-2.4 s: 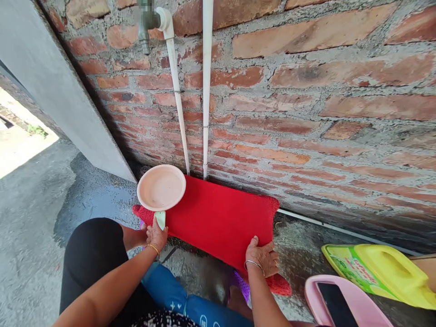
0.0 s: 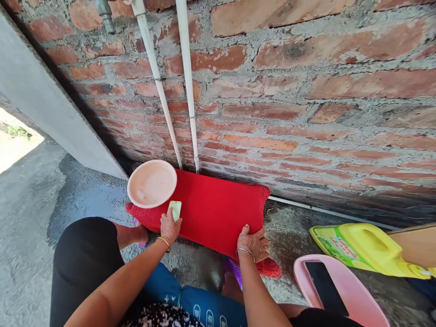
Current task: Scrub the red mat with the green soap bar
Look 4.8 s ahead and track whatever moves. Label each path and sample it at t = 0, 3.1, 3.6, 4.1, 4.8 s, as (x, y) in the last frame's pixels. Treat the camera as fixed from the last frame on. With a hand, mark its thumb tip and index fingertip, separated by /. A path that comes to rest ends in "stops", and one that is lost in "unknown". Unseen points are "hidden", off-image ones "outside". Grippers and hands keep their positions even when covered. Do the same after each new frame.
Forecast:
green soap bar: (174, 211) (204, 223) (190, 217) (223, 238) (237, 232)
left hand: (180, 219)/(172, 209) (207, 237)/(203, 221) (193, 230)/(188, 217) (219, 250)/(216, 231) (235, 246)/(232, 227)

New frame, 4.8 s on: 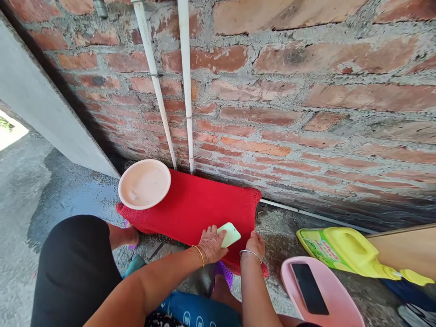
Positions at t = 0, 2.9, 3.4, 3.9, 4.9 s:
green soap bar: (228, 234) (152, 228) (156, 220) (190, 260) (259, 261)
left hand: (226, 249)/(224, 229) (156, 243)/(151, 226) (159, 234)/(156, 218) (189, 257)/(191, 247) (173, 218)/(172, 206)
right hand: (251, 231)/(249, 230) (246, 229)/(253, 230) (220, 215)/(222, 213) (191, 276)/(187, 248) (242, 258)/(259, 255)

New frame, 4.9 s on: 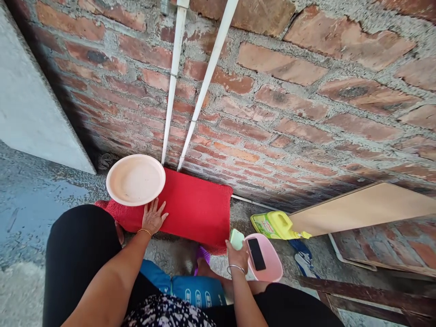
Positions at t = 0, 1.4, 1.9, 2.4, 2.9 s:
green soap bar: (236, 240) (205, 223) (215, 221) (234, 226) (237, 229)
right hand: (225, 239)/(235, 236) (202, 231)/(207, 221) (210, 225)/(217, 220) (227, 226)/(235, 229) (230, 226)/(238, 231)

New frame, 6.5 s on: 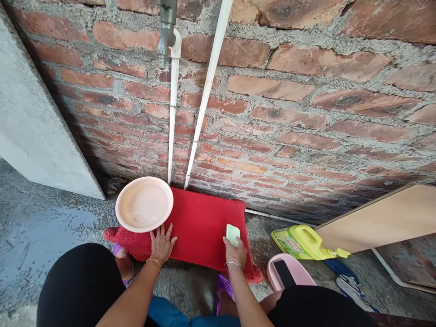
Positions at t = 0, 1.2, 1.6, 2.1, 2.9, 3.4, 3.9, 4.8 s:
green soap bar: hidden (217, 219) (223, 221) (237, 222) (245, 223) (179, 210) (242, 223) (236, 213)

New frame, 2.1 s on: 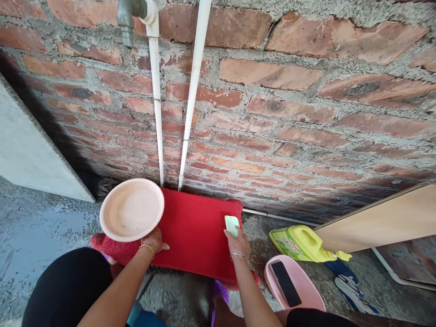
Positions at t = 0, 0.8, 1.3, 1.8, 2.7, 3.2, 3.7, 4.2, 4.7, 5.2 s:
green soap bar: (232, 225) (241, 226) (171, 213) (238, 226) (231, 216) (191, 202) (216, 206) (200, 196) (218, 206) (201, 211)
right hand: (226, 229)/(234, 226) (231, 226)/(240, 226) (171, 222)/(174, 212) (228, 227)/(238, 228) (226, 218)/(234, 217) (189, 210)/(193, 203) (209, 209)/(216, 206) (197, 202)/(201, 197) (213, 211)/(220, 208) (198, 218)/(202, 212)

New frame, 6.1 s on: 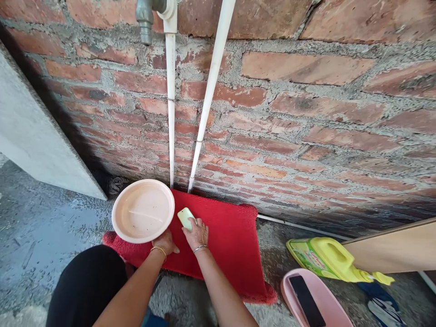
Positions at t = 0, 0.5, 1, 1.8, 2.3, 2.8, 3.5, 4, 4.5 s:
green soap bar: (186, 218) (267, 252) (191, 227) (196, 235) (205, 237) (177, 210) (203, 214) (200, 207) (222, 209)
right hand: (184, 229)/(188, 219) (255, 250)/(265, 253) (190, 238)/(193, 228) (194, 245)/(198, 236) (201, 244)/(205, 237) (169, 221)/(174, 215) (197, 219)/(202, 216) (196, 216)/(200, 210) (217, 215)/(222, 211)

